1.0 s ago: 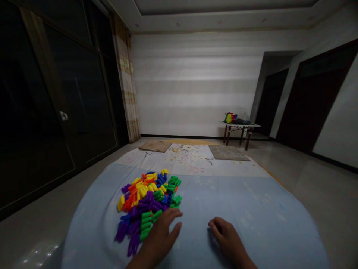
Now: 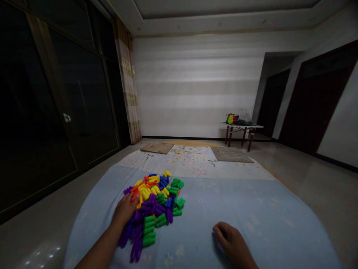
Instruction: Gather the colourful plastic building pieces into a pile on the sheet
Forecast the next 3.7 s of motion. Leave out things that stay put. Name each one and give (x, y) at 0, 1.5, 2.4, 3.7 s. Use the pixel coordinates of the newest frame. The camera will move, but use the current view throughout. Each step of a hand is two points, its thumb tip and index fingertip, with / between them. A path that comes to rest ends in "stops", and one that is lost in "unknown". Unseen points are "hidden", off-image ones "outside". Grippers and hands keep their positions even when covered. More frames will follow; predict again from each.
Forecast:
pile of colourful plastic building pieces: (150, 207) (159, 207) (153, 204) (176, 198)
left hand: (137, 197)/(135, 195) (145, 192)/(146, 188) (122, 217)/(121, 208) (129, 211)/(120, 206)
right hand: (215, 228)/(216, 237) (215, 230)/(216, 239) (110, 267)/(118, 230) (163, 238)/(163, 235)

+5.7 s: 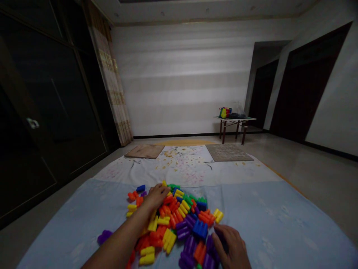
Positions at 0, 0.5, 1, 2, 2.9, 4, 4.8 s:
pile of colourful plastic building pieces: (173, 223) (174, 224) (175, 227) (182, 241) (180, 247) (182, 247) (177, 244)
purple plastic building piece: (105, 238) (105, 238) (105, 238) (105, 238) (149, 225) (151, 223) (138, 231)

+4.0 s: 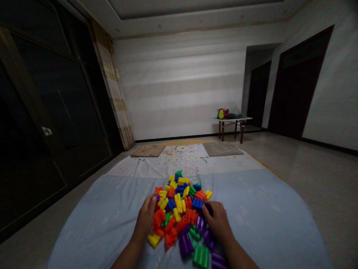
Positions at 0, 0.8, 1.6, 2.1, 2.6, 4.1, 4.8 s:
pile of colourful plastic building pieces: (180, 214) (176, 213) (177, 215) (177, 214) (169, 215) (168, 217) (168, 211)
purple plastic building piece: (157, 200) (147, 206) stops
left hand: (153, 198)/(156, 194) (122, 219)/(124, 212) (116, 214)/(107, 214) (141, 209)/(144, 203) (140, 212)/(144, 203) (141, 213)/(144, 204) (141, 214)/(146, 205)
right hand: (203, 207)/(204, 204) (205, 210)/(205, 200) (211, 211)/(213, 203) (204, 190)/(208, 186) (173, 185)/(175, 182) (189, 194)/(193, 198) (167, 183)/(171, 181)

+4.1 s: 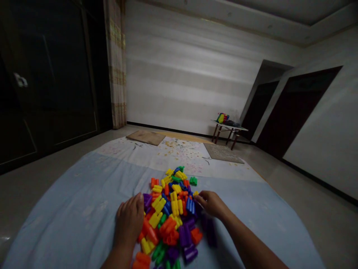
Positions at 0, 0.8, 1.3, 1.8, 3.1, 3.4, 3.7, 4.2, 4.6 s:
pile of colourful plastic building pieces: (169, 217) (169, 210) (169, 213) (165, 214) (168, 218) (168, 217) (170, 217) (171, 217) (169, 220)
right hand: (196, 196)/(197, 200) (169, 177)/(173, 176) (182, 174)/(183, 178) (165, 173)/(167, 172) (189, 183)/(186, 177) (185, 184)/(179, 178) (191, 180)/(187, 178) (183, 179)/(182, 178) (182, 181)/(180, 180)

